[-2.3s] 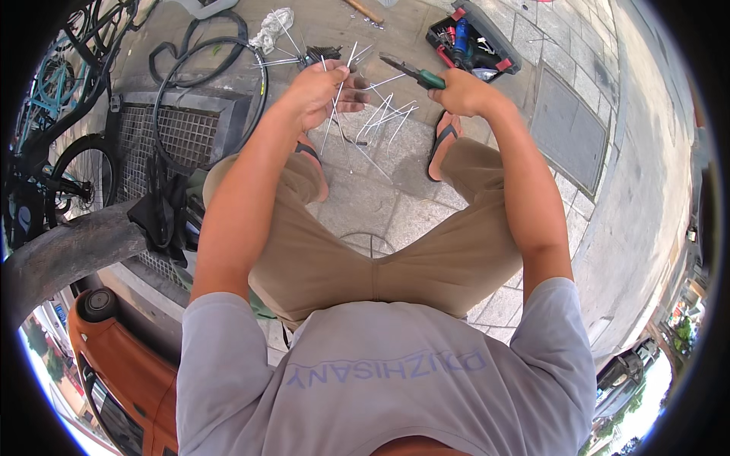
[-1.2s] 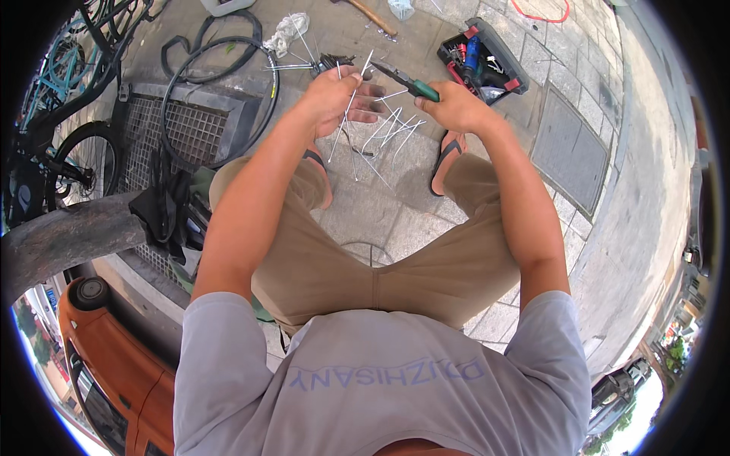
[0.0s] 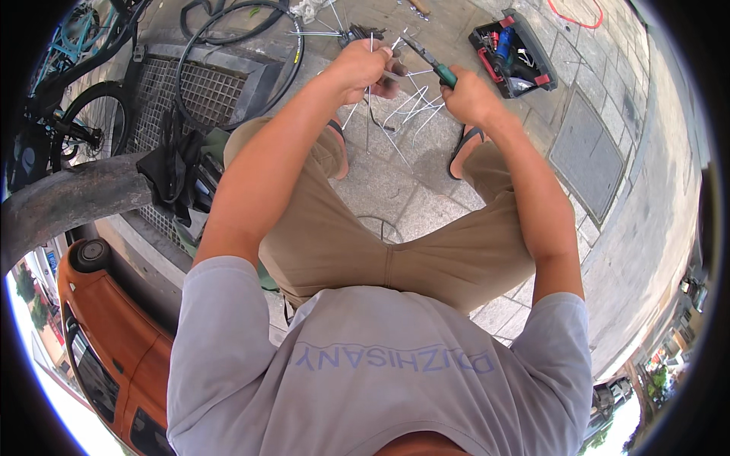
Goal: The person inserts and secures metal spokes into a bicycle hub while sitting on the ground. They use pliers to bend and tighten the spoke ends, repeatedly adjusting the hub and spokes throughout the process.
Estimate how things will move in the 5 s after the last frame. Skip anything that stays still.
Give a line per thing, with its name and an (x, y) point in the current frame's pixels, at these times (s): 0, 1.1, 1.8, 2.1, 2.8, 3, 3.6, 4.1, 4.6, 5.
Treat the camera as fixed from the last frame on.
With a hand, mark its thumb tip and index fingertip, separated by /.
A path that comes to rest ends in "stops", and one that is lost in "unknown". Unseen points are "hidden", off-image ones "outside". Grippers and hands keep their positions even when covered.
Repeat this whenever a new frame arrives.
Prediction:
green-handled pliers: (436, 66) (473, 112) (440, 67) (426, 70) (426, 67) (434, 56) (435, 62) (435, 62) (432, 61) (425, 66)
bent silver spoke: (390, 49) (402, 43) (372, 73) (373, 73) (374, 83) (372, 72) (371, 71) (370, 74) (368, 77) (361, 79)
left hand: (392, 51)/(396, 56) (399, 46)/(399, 59) (374, 11)/(396, 48) (374, 7)/(404, 51) (382, 20)/(401, 52) (398, 42)/(395, 44) (394, 42)/(391, 39) (392, 42)/(390, 37) (394, 41)/(393, 40) (390, 42)/(392, 52)
right hand: (445, 87)/(448, 83) (497, 133)/(495, 130) (452, 85)/(458, 86) (438, 85)/(443, 82) (434, 85)/(441, 85) (441, 74)/(450, 79) (439, 77)/(449, 78) (441, 80)/(447, 78) (438, 83)/(443, 77) (436, 85)/(440, 79)

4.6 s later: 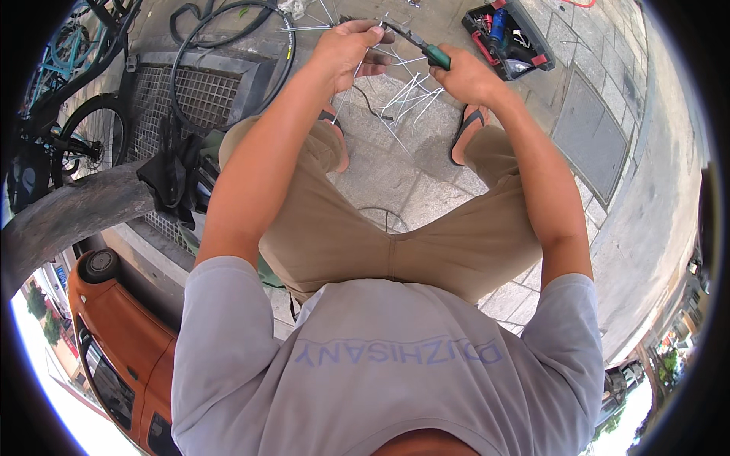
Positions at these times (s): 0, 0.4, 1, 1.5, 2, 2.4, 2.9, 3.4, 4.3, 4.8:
green-handled pliers: (424, 48) (418, 53) (407, 57) (432, 125) (429, 144) stops
bent silver spoke: (359, 68) (353, 71) (341, 88) (378, 90) (390, 60) (409, 56) (399, 82) (389, 74) (373, 63) (359, 66)
left hand: (383, 31)/(383, 29) (379, 32)/(382, 41) (371, 45)/(375, 47) (381, 57)/(379, 51) (380, 49)/(380, 54) (387, 117)/(388, 101) (437, 118)/(426, 112) (338, 18)/(353, 25) (334, 84)/(334, 83) (350, 87)/(353, 91)
right hand: (432, 70)/(436, 64) (430, 72)/(434, 66) (432, 76)/(434, 67) (440, 121)/(448, 117) (413, 75)/(409, 71) (420, 41)/(420, 48) (405, 63)/(406, 61) (393, 64)/(393, 63) (376, 78)/(378, 79) (359, 76)/(357, 79)

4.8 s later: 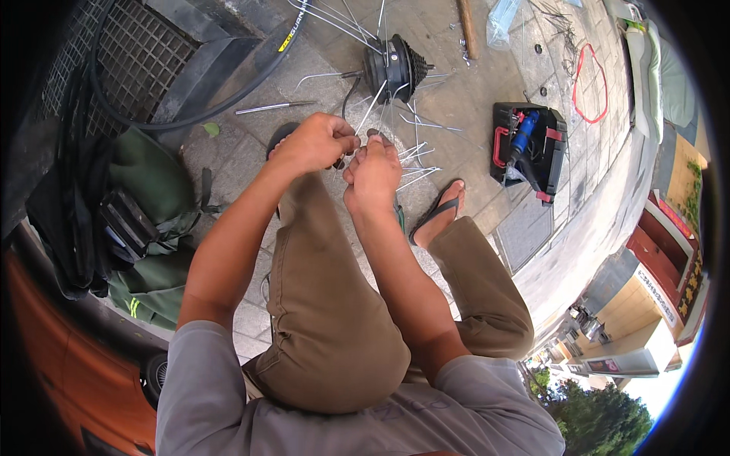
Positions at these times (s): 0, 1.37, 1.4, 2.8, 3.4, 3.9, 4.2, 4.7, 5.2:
bent silver spoke: (381, 120) (384, 115) (382, 115) (400, 87) (412, 95) (408, 89) (404, 84) (403, 91) (412, 95)
left hand: (355, 143)/(352, 144) (374, 72)/(404, 52) (375, 73)/(403, 52) (383, 76)/(397, 48) (390, 76)/(401, 49) stops
right hand: (374, 135)/(369, 134) (385, 144)/(372, 134) (384, 144)/(371, 132) (390, 122)/(384, 107) (419, 118)/(413, 104) (409, 111)/(403, 99) (401, 109)/(398, 98) (401, 115)/(400, 100) (416, 117)/(414, 103)

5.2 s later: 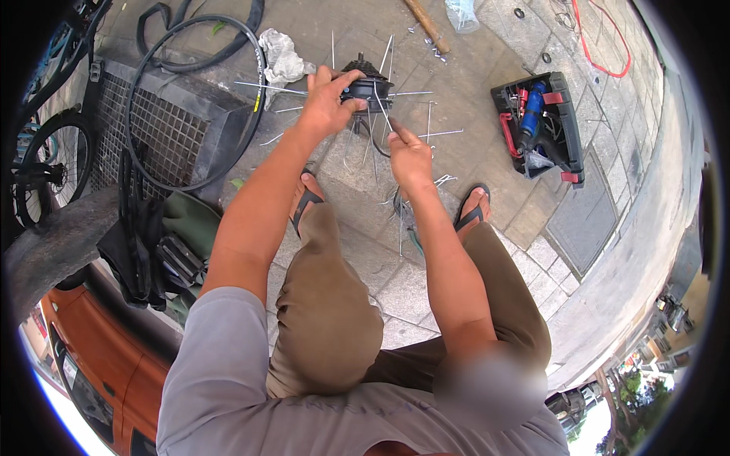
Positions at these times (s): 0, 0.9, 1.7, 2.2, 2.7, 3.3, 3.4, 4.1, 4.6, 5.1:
bent silver spoke: (384, 114) (389, 105) (389, 110) (382, 92) (377, 69) (382, 58) (377, 52) (406, 30) (418, 56) (416, 61)
right hand: (392, 134)/(392, 121) (398, 121)/(392, 112) (393, 141)/(391, 148) (384, 131)/(382, 137) (384, 109)/(394, 95) (384, 75)/(395, 75) (382, 67)/(392, 70) (396, 35)/(407, 47) (412, 52)/(415, 57) (416, 57)/(413, 62)

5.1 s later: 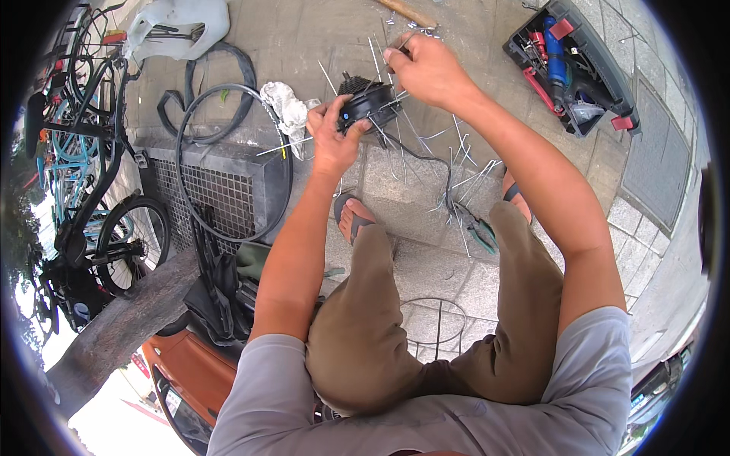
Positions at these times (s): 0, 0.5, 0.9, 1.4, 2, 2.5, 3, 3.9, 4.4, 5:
bent silver spoke: (395, 57) (386, 56) (384, 58) (372, 51) (351, 42) (341, 47) (321, 44) (327, 46) (317, 43) (315, 54)
bent silver spoke: (433, 136) (433, 136) (433, 136) (433, 136) (433, 136) (433, 136) (447, 130) (440, 118) (442, 123) (439, 125)
left hand: (370, 125)/(349, 100) (364, 126)/(341, 98) (362, 126)/(341, 98) (362, 126)/(341, 99) (362, 99)/(350, 81) (360, 88)/(358, 84) (355, 90)/(352, 86) (358, 91)/(355, 85) (356, 90)/(351, 86) (351, 86)/(340, 84)
right hand: (389, 54)/(394, 58) (384, 57)/(391, 57) (390, 61)/(393, 64) (364, 58)/(370, 61) (355, 49)/(354, 45) (483, 99)/(483, 96) (463, 116)/(452, 114) (444, 126)/(438, 122) (443, 132)/(438, 130) (432, 133)/(428, 132)

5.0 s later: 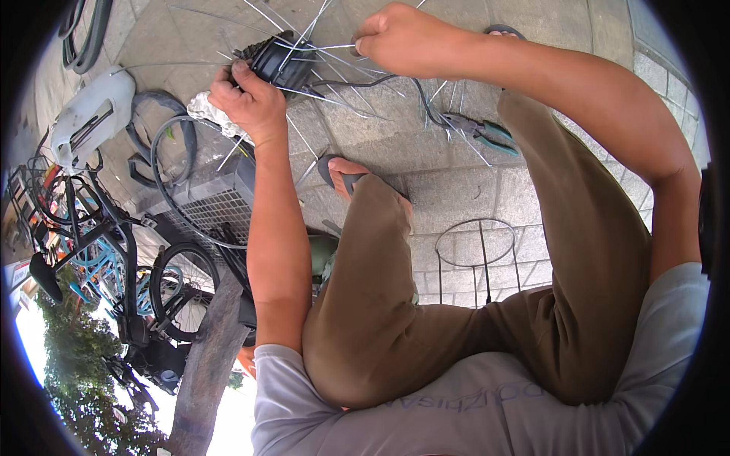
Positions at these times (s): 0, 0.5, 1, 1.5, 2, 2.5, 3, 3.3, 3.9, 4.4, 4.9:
bent silver spoke: (188, 64) (181, 70) (176, 55) (185, 62) (216, 79) (224, 76) (227, 83) (210, 84) (188, 72) (178, 74) (181, 77)
bent silver spoke: (348, 47) (349, 40) (293, 48) (220, 60) (286, 62) (249, 47) (228, 45) (278, 34) (296, 15) (271, 23) (280, 22)
left hand: (244, 62)/(236, 66) (244, 64)/(240, 67) (250, 61)/(241, 62) (255, 66)/(246, 70) (271, 63)/(259, 64) (272, 63)/(265, 67) (270, 63)/(263, 72) (269, 61)/(259, 71) (249, 57)/(245, 67) (249, 55)/(244, 64) (257, 59)/(249, 71)
right hand: (365, 53)/(363, 54) (360, 51)/(356, 47) (367, 44)/(362, 42) (358, 34)/(352, 26) (353, 56)/(346, 51) (352, 47)/(347, 44) (353, 38)/(344, 32) (354, 39)/(345, 36) (332, 30)/(334, 27) (332, 30)/(330, 40) (308, 39)/(308, 42)

